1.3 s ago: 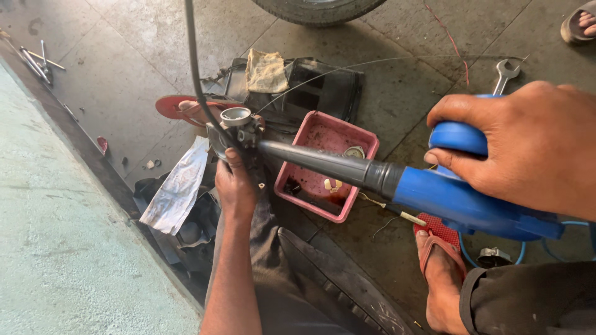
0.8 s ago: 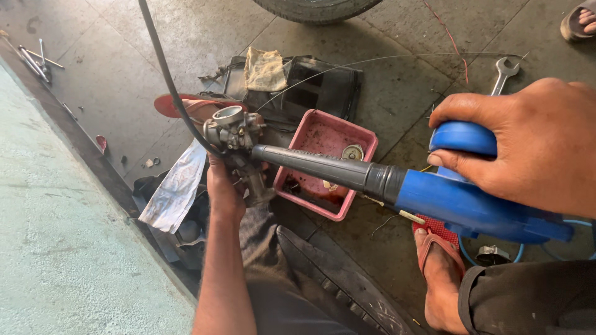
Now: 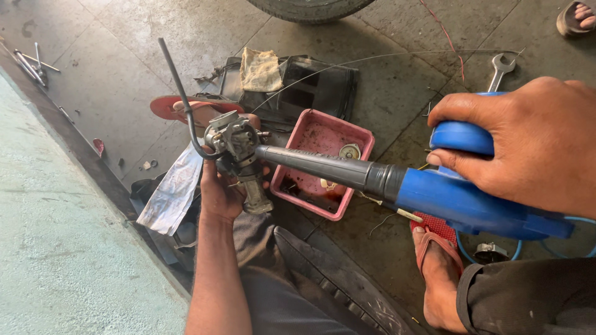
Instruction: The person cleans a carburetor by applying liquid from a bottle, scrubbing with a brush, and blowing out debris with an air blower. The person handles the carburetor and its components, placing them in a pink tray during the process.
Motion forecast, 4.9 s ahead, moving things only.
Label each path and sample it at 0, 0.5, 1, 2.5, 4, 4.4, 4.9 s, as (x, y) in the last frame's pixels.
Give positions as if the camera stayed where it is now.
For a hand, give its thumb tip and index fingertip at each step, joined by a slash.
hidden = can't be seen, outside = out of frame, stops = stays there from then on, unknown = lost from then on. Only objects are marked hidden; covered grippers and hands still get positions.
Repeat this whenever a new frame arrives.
left hand: (204, 153)/(243, 148) (200, 152)/(243, 142) (208, 149)/(236, 125) (221, 154)/(236, 153) (228, 153)/(239, 155) (229, 153)/(240, 155) (233, 154)/(241, 155)
right hand: (430, 160)/(434, 125) (429, 163)/(433, 130) (432, 161)/(435, 126) (439, 160)/(441, 123) (434, 155)/(436, 117) (432, 157)/(432, 117) (441, 153)/(443, 114)

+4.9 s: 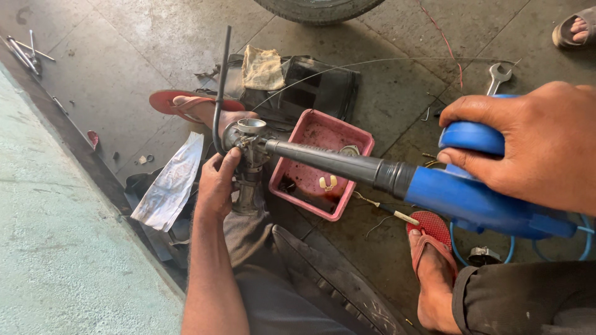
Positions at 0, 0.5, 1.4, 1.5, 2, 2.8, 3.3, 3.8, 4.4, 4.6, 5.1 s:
metal carburetor with black hose: (249, 154) (248, 154) (250, 154) (253, 154) (248, 147) (237, 152) (231, 158) (230, 158) (237, 153) (240, 153) (243, 153)
blue electric air blower: (458, 188) (460, 188) (444, 195) (444, 192) (444, 189) (457, 196) (472, 197) (477, 197) (456, 193) (449, 192) (441, 197)
left hand: (234, 151)/(241, 152) (230, 148)/(243, 154) (240, 149)/(236, 135) (240, 148)/(238, 135) (258, 151)/(233, 134) (202, 144)/(238, 140) (199, 149)/(238, 148) (200, 152)/(226, 145) (220, 149)/(221, 149) (225, 148)/(217, 148) (231, 150)/(216, 148)
right hand: (444, 155)/(447, 118) (441, 156)/(443, 120) (431, 164)/(433, 134) (433, 164)/(435, 132) (427, 156)/(431, 122) (449, 166)/(447, 135) (458, 157)/(455, 125) (461, 155)/(456, 122) (436, 159)/(438, 121) (436, 159)/(437, 120) (427, 166)/(430, 132)

